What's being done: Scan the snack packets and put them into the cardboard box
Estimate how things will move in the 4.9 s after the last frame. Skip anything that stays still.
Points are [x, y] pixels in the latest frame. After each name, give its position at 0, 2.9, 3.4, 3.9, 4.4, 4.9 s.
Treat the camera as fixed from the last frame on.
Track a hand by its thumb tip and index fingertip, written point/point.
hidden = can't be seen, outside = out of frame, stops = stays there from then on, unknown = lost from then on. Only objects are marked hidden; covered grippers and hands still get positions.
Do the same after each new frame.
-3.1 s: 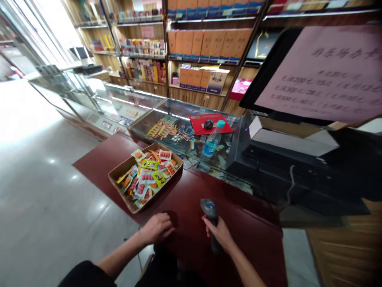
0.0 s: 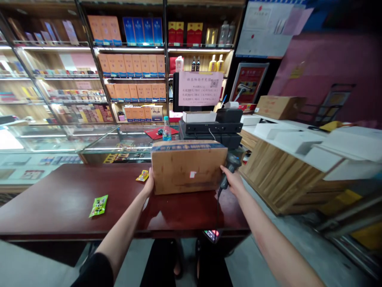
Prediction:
handheld barcode scanner: [231, 165] [313, 226] [248, 192] [202, 199] [176, 184] [188, 181]
shallow cardboard box: [188, 167] [122, 184] stops
right hand: [220, 166]/[221, 168] [287, 234]/[283, 232] [231, 196]/[236, 209] [195, 216]/[198, 199] [185, 128]/[178, 118] [187, 196]/[187, 182]

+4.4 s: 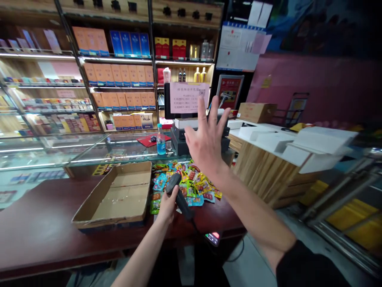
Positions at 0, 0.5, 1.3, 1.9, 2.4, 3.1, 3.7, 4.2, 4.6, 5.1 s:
handheld barcode scanner: [175, 190] [187, 185] [197, 193] [201, 188] [193, 191] [190, 190] [195, 189] [197, 188] [194, 185] [193, 186]
green snack packet: [155, 207] [155, 207] [165, 208] [171, 178] [172, 178] [140, 171] [108, 196] stops
left hand: [179, 185]/[179, 186] [188, 183]/[187, 181] [162, 207]/[161, 200] [177, 179]/[173, 177] [178, 176]/[173, 178] [141, 171]/[136, 173] [163, 198]/[170, 192] [179, 177]/[177, 180] [180, 172]/[174, 172] [181, 171]/[173, 172]
right hand: [185, 134]/[178, 125] [187, 200]/[186, 187] [191, 198]/[195, 199] [193, 195]/[193, 196] [186, 197]/[189, 202] [183, 197]/[183, 195] [190, 195]/[190, 194] [191, 195]/[191, 195] [189, 192]/[191, 196] [188, 193]/[191, 198]

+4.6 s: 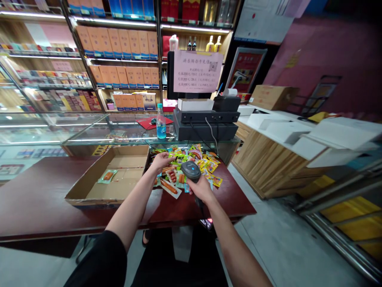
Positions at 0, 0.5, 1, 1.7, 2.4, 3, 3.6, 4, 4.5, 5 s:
handheld barcode scanner: [192, 172] [191, 173] [194, 173] [203, 174] [202, 177] [185, 180] [186, 179] [186, 174] [195, 173] [208, 178]
green snack packet: [173, 156] [173, 156] [132, 152] [115, 173] stops
green snack packet: hidden hidden hidden hidden [185, 169] [169, 162] [170, 162] [132, 152] [124, 175] [124, 175]
left hand: [179, 158]/[172, 157] [179, 157]/[171, 157] [133, 152]/[128, 153] [178, 168]/[176, 165] [187, 172]/[184, 167] [171, 163]/[165, 164] [173, 163]/[167, 165] [130, 152]/[127, 153] [156, 159]/[153, 158] [187, 177]/[179, 170]
right hand: [186, 179]/[188, 183] [185, 180]/[187, 185] [186, 179]/[188, 180] [196, 180]/[197, 182] [196, 183]/[197, 185] [179, 187]/[181, 188] [180, 186]/[182, 187] [179, 180]/[180, 180] [188, 180]/[190, 181] [201, 183]/[202, 184]

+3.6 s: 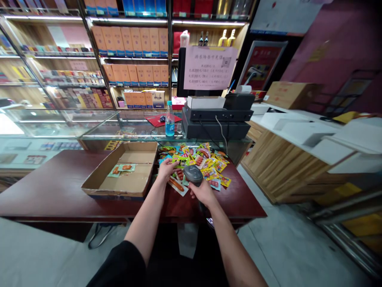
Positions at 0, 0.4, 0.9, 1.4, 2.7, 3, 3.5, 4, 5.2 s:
handheld barcode scanner: [194, 177] [194, 172] [203, 172] [217, 177] [191, 179] [192, 178] [194, 178] [192, 174] [201, 180]
green snack packet: [178, 159] [142, 149] [135, 170] stops
green snack packet: hidden hidden hidden [189, 172] [178, 165] [178, 162] [176, 159] hidden [138, 163]
left hand: [181, 160]/[175, 162] [140, 148]/[137, 149] [165, 156]/[161, 154] [194, 176]/[186, 168] [175, 162]/[170, 163] [177, 163]/[174, 162] [174, 159]/[171, 159] [128, 153]/[127, 153] [181, 166]/[180, 167]
right hand: [187, 183]/[189, 185] [187, 178]/[188, 178] [196, 178]/[197, 179] [209, 182]/[210, 183] [186, 187]/[188, 187] [187, 186]/[189, 187] [189, 185]/[190, 185] [185, 181]/[187, 183] [195, 186]/[197, 186]

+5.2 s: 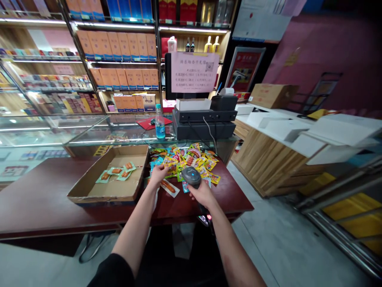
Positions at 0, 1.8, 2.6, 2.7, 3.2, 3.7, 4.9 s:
handheld barcode scanner: [192, 179] hidden [199, 176] [204, 177] [209, 180] [199, 182] [186, 180]
yellow sausage snack packet: [171, 165] [153, 159] [121, 178] stops
blue snack packet: [186, 188] [186, 188] [186, 188] [186, 188] [192, 186] [178, 170] [150, 156]
left hand: [172, 167]/[171, 167] [154, 162]/[150, 158] [171, 166]/[168, 162] [180, 171]/[177, 166] [191, 186]/[189, 181] [182, 174]/[178, 172] [151, 156]/[148, 157]

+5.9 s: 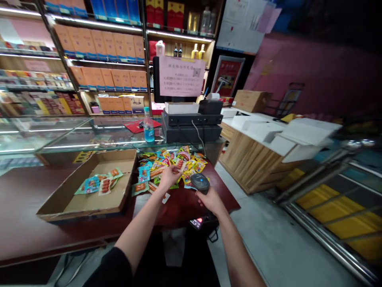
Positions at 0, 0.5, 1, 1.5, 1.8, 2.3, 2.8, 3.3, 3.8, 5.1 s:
handheld barcode scanner: [201, 185] [207, 186] [185, 185] [178, 183] [178, 182] [166, 181] [181, 182] [198, 184] [200, 186] [168, 192]
yellow sausage snack packet: hidden [186, 175] [169, 171] [164, 171] [163, 169] [128, 179] [82, 191] stops
yellow snack packet: hidden hidden hidden hidden hidden hidden hidden hidden [185, 168] [155, 175]
left hand: [184, 175]/[180, 170] [189, 180]/[185, 173] [171, 172]/[166, 170] [162, 171]/[155, 169] [161, 171]/[154, 169] [91, 166]/[86, 166] [150, 167]/[145, 165] [177, 170]/[182, 163] [178, 173]/[183, 169] [154, 179]/[153, 176]
right hand: [196, 192]/[197, 193] [202, 193]/[203, 194] [182, 194]/[183, 194] [175, 191]/[177, 192] [175, 192]/[176, 193] [161, 190]/[164, 192] [176, 191]/[179, 192] [194, 192]/[195, 192] [196, 193]/[197, 193] [165, 201]/[166, 198]

